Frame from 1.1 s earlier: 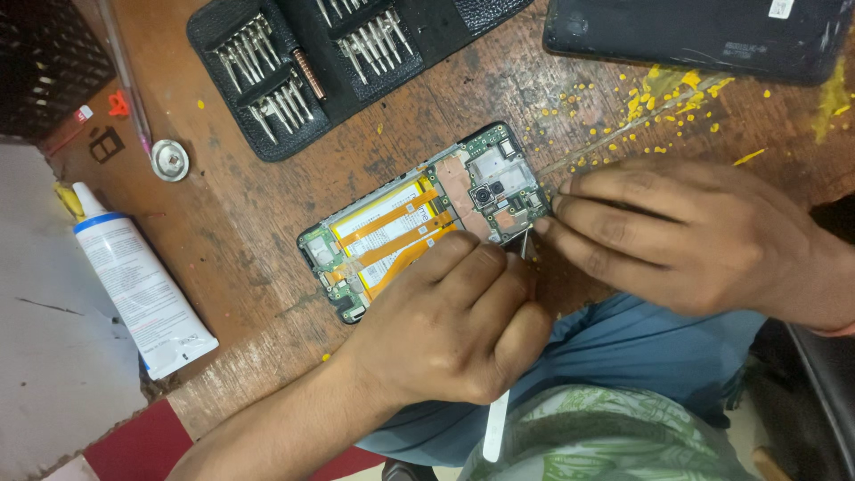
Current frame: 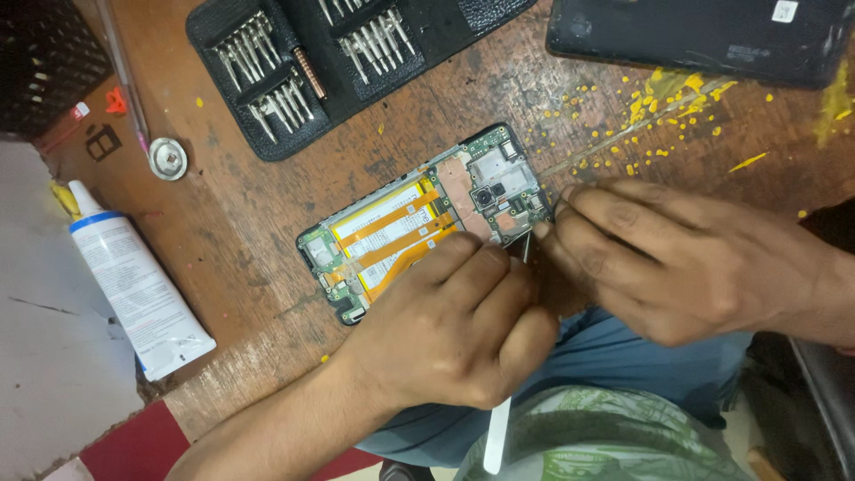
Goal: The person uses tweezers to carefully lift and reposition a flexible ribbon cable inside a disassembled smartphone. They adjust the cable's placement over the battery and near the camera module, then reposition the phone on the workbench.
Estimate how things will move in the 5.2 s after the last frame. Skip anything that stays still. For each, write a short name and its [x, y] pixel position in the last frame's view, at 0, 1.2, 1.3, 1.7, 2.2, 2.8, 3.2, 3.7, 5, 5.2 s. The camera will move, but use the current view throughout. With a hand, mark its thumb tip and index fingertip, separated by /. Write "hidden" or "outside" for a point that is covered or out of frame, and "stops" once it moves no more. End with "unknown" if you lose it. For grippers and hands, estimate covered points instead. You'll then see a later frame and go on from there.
metal tweezers: [508, 363] [310, 258] [370, 266] [514, 384] [531, 359] [533, 351] [518, 357] [522, 363] [542, 354] [540, 354]
left hand: [520, 319]/[505, 318] [439, 218]/[374, 165] [441, 245]/[420, 207] [521, 305]/[502, 304] [526, 309]/[516, 290] [552, 298]/[513, 288] [541, 320]/[511, 302] [526, 326]/[510, 298] [530, 295]/[522, 301] [523, 293]/[519, 307]
right hand: [597, 265]/[587, 237] [601, 242]/[538, 217] [602, 238]/[538, 212] [595, 240]/[534, 211] [597, 249]/[541, 219] [595, 248]/[547, 220] [597, 248]/[546, 220] [598, 250]/[540, 223] [590, 253]/[536, 225] [589, 254]/[535, 225]

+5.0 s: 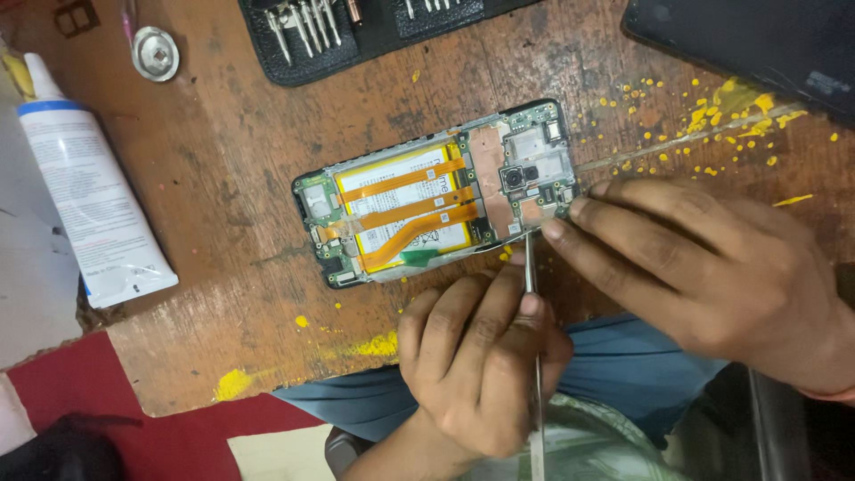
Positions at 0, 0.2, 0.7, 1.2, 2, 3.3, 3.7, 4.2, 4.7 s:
metal tweezers: [534, 357] [532, 357] [537, 356] [539, 354] [536, 359] [518, 373] [449, 407] [425, 293] [422, 281]
left hand: [533, 294]/[525, 299] [526, 291]/[520, 305] [534, 294]/[528, 299] [543, 306]/[534, 291] [540, 299]/[537, 293] [523, 324]/[517, 323] [469, 365]/[451, 362] [455, 275]/[442, 227] [435, 263]/[434, 224]
right hand: [600, 263]/[554, 222] [599, 263]/[552, 222] [597, 268]/[550, 227] [595, 267]/[548, 229] [603, 273]/[551, 233] [604, 265]/[559, 226] [612, 258]/[561, 218] [526, 249]/[530, 215] [518, 243]/[518, 211]

